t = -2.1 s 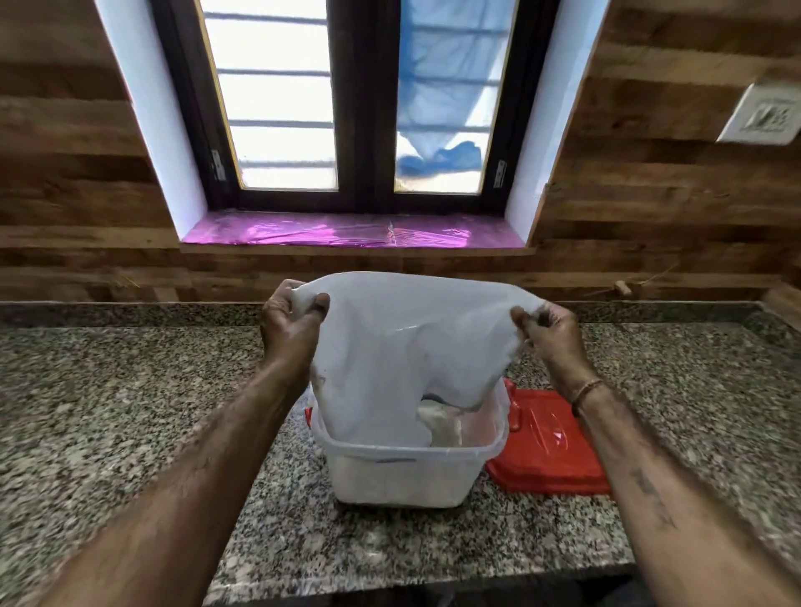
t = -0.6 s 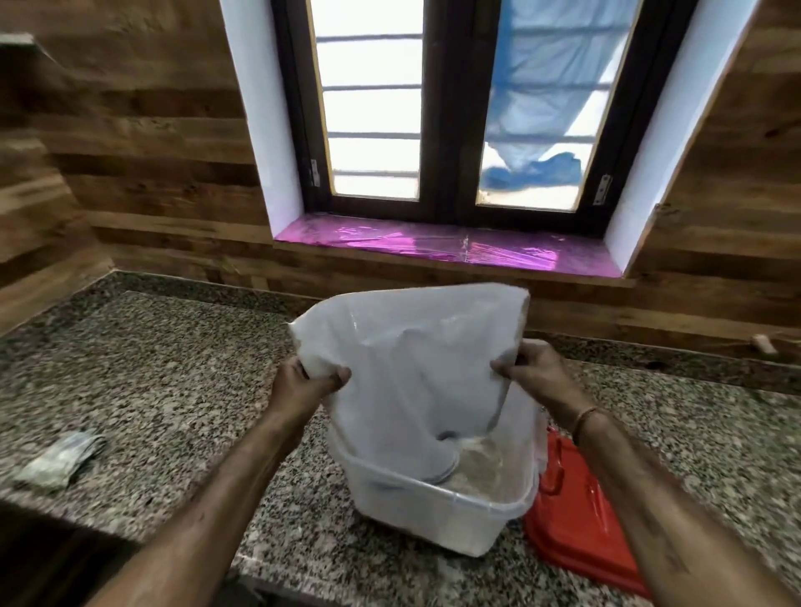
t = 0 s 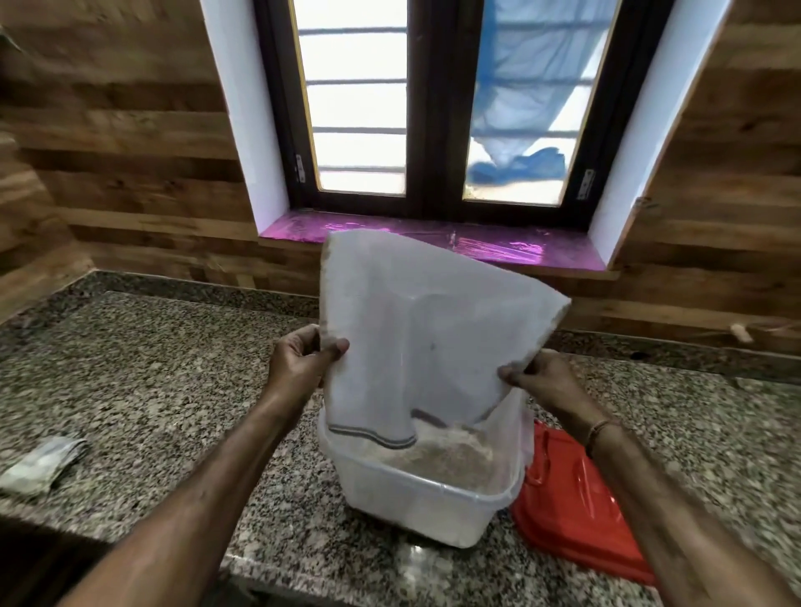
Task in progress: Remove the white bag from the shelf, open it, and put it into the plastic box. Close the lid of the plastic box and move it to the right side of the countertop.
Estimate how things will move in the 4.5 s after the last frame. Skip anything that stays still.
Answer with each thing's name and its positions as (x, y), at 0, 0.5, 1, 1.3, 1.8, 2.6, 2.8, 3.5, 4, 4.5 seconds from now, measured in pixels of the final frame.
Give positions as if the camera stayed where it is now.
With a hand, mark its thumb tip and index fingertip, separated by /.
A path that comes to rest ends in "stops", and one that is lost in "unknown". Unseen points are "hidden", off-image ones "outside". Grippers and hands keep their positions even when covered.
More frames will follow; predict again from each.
white plastic bag: (425, 335) (428, 318) (310, 310) (228, 349) (224, 412) stops
translucent plastic box: (425, 473) (425, 473) (425, 473) (425, 473) (425, 473) (425, 473) (425, 473) (403, 419) stops
red box lid: (578, 507) (578, 507) (578, 507) (578, 507) (578, 507) (578, 507) (578, 507) (593, 495) (573, 490) (633, 465)
left hand: (346, 344)/(345, 339) (343, 327)/(339, 321) (231, 319)/(221, 320) (157, 370)/(141, 373) (159, 413)/(141, 419) (262, 315)/(249, 303) (345, 325)/(328, 306) (557, 420)/(522, 409) (559, 407)/(528, 405) (557, 398)/(511, 378)
right hand: (501, 374)/(501, 368) (515, 343)/(509, 336) (390, 292)/(392, 294) (295, 323)/(299, 328) (297, 410)/(302, 414) (302, 311)/(326, 296) (393, 322)/(416, 308) (622, 491)/(668, 482) (601, 499)/(652, 497) (696, 484)/(700, 489)

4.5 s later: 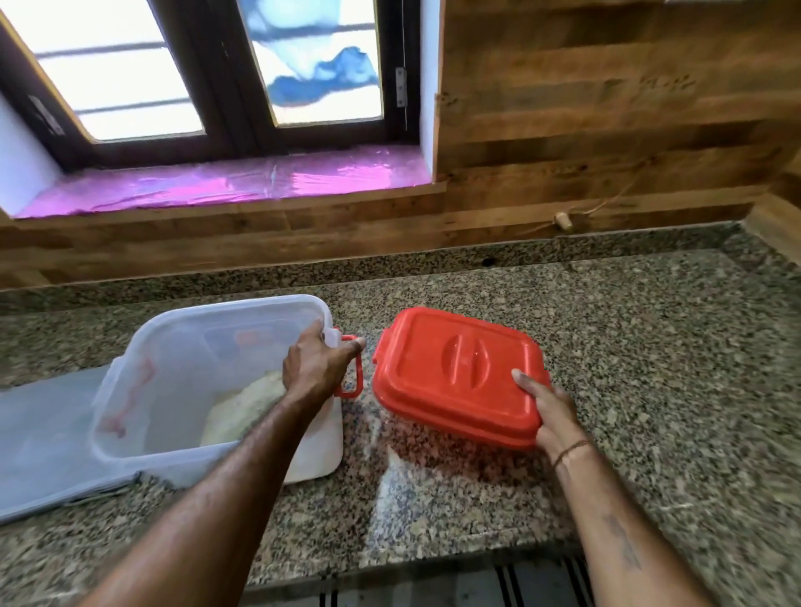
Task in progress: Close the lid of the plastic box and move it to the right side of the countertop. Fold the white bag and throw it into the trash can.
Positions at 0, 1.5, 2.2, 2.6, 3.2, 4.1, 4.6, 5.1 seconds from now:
white plastic bag: (48, 438) (48, 438) (48, 438) (48, 438) (48, 438) (48, 438) (48, 438) (59, 451)
translucent plastic box: (223, 390) (249, 463) (246, 465) (245, 466) (259, 373) (271, 318) (281, 302) (281, 302)
red box lid: (462, 372) (225, 371) (221, 371) (217, 373) (233, 285) (253, 241) stops
left hand: (363, 333)/(326, 322) (128, 360)/(113, 352) (128, 364)/(100, 369) (123, 362)/(102, 359) (158, 273)/(161, 298) (195, 225)/(196, 249) (42, 384)/(9, 389) outside
right hand: (509, 375)/(521, 375) (278, 340)/(329, 327) (286, 339)/(332, 345) (294, 338)/(331, 310) (288, 264)/(305, 284) (295, 219)/(313, 239) (122, 384)/(150, 353) (108, 449)/(123, 447)

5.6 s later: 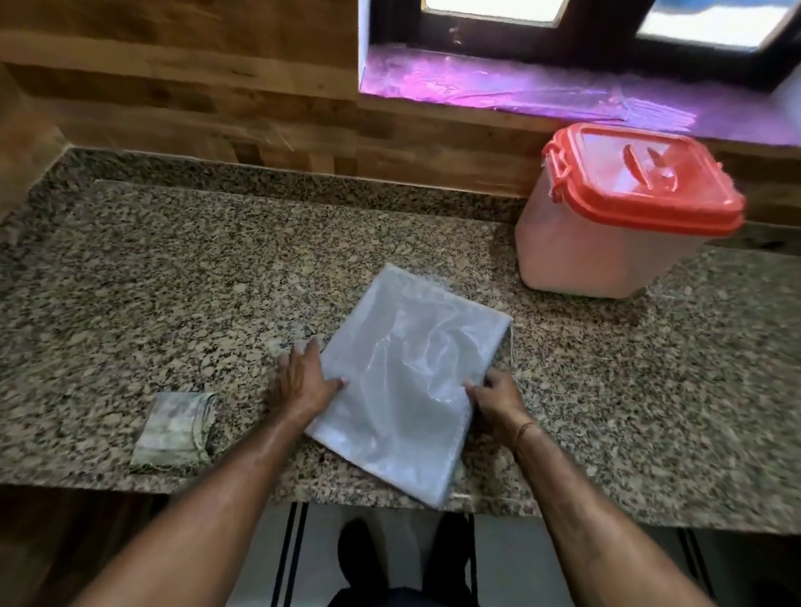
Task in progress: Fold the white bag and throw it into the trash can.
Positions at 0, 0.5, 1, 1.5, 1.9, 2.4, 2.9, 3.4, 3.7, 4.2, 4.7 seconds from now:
white plastic bag: (407, 378) (427, 393) (460, 350) (506, 375) (516, 394) (540, 404) (547, 376) (452, 428) outside outside outside
left hand: (348, 379)/(313, 338) (361, 368)/(352, 375) (378, 300)/(375, 321) (434, 413)/(424, 428) (448, 421)/(419, 409) (500, 413)/(467, 402) (488, 368)/(488, 393) (392, 427)/(398, 438) outside outside outside
right hand: (463, 387)/(462, 385) (495, 385)/(490, 384) (543, 307)/(526, 325) (564, 380)/(588, 401) (575, 396)/(598, 408) (553, 395)/(543, 399) (562, 372)/(548, 376) (508, 408)/(487, 435) outside outside outside

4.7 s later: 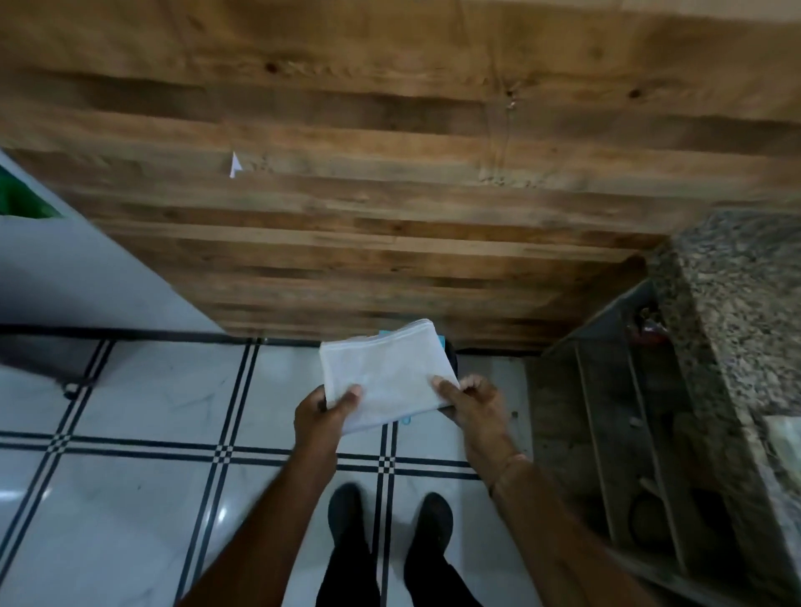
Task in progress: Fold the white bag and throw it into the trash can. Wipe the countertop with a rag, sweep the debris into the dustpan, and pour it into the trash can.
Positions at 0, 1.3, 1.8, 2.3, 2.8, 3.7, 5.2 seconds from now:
white plastic bag: (387, 374) (369, 363) (405, 352) (432, 362) (432, 362) hidden hidden
blue dustpan: (438, 340) (418, 357) (471, 397) (471, 408) (549, 477) outside outside
pale checked rag: (786, 447) (786, 447) (786, 447) (786, 447) (786, 447) (786, 447) outside
left hand: (359, 392)/(353, 390) (349, 384)/(345, 389) (389, 366)/(382, 371) (402, 371)/(394, 365) (500, 414)/(496, 390) outside outside
right hand: (435, 388)/(453, 391) (411, 392)/(417, 393) (458, 435)/(460, 439) (463, 444)/(466, 449) (530, 530)/(527, 534) outside outside

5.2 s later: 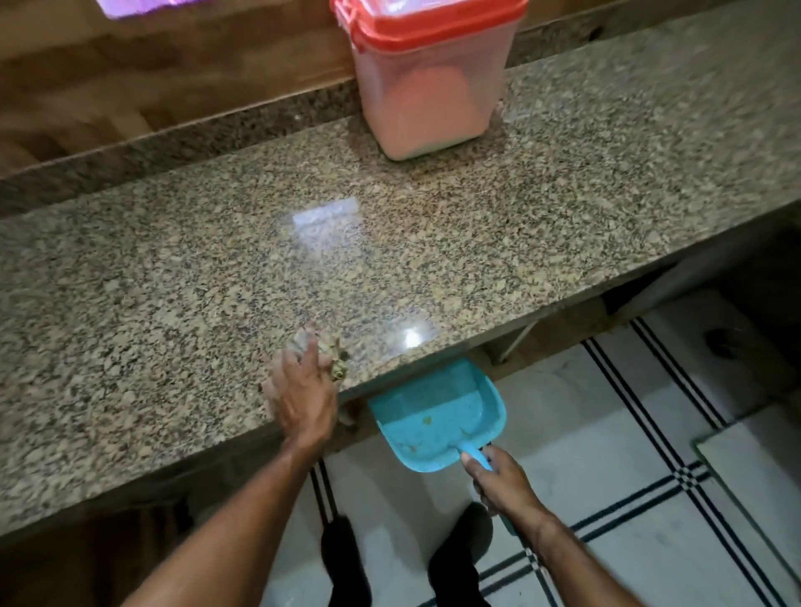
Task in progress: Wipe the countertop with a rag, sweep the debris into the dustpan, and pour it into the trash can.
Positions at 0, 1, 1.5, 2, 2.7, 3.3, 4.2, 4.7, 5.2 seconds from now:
blue dustpan: (438, 414) (499, 378) (508, 365) (514, 359) (514, 361) (543, 346) (614, 325) (629, 319) (637, 320)
pale checked rag: (318, 354) (342, 293) (367, 266) (364, 216) (433, 174) (479, 165) (599, 190) (622, 164) (623, 137)
left hand: (319, 365)/(306, 333) (336, 286)/(330, 300) (355, 258)/(349, 272) (356, 206)/(354, 219) (425, 174)/(424, 163) (483, 159)/(482, 157) (603, 184)/(600, 184) (626, 153)/(616, 159) (614, 143)/(609, 145)
right hand: (464, 456)/(470, 468) (528, 418)/(529, 428) (539, 400)/(537, 398) (534, 389)/(530, 388) (527, 392)/(527, 395) (557, 383)/(556, 380) (658, 362)/(650, 362) (666, 355)/(662, 359) (659, 356)/(655, 360)

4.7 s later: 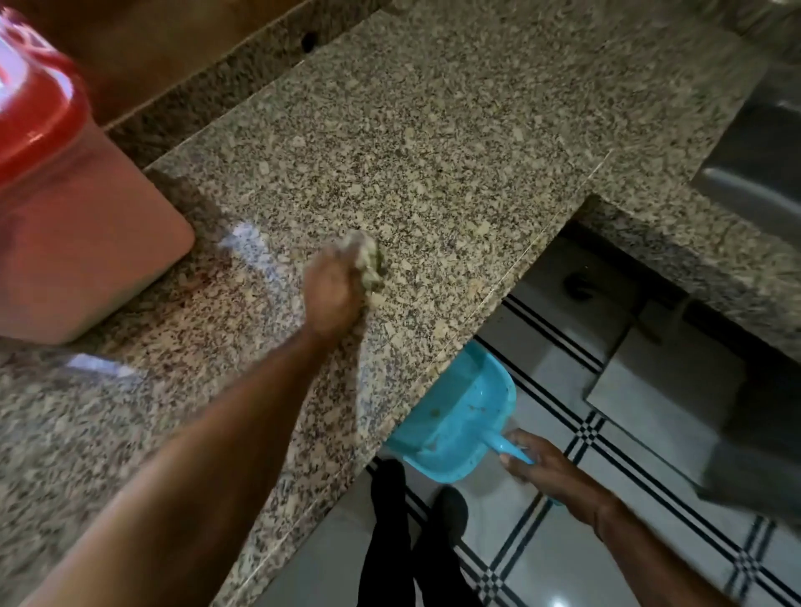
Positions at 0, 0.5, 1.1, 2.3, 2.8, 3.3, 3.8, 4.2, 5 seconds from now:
blue dustpan: (456, 415) (465, 408) (456, 433) (341, 586) outside outside (357, 595) (364, 581) (374, 580)
pale checked rag: (363, 260) (367, 199) (436, 348) outside (279, 527) (258, 528) (226, 468) (321, 454) (332, 496)
left hand: (361, 246)/(362, 243) (362, 207)/(361, 204) (436, 334)/(447, 337) outside (250, 527)/(273, 519) (242, 543)/(255, 533) (206, 472)/(212, 455) (306, 441)/(325, 430) (325, 490)/(319, 501)
right hand: (500, 458)/(500, 456) (495, 459)/(495, 457) (501, 495)/(500, 493) outside outside outside outside outside outside

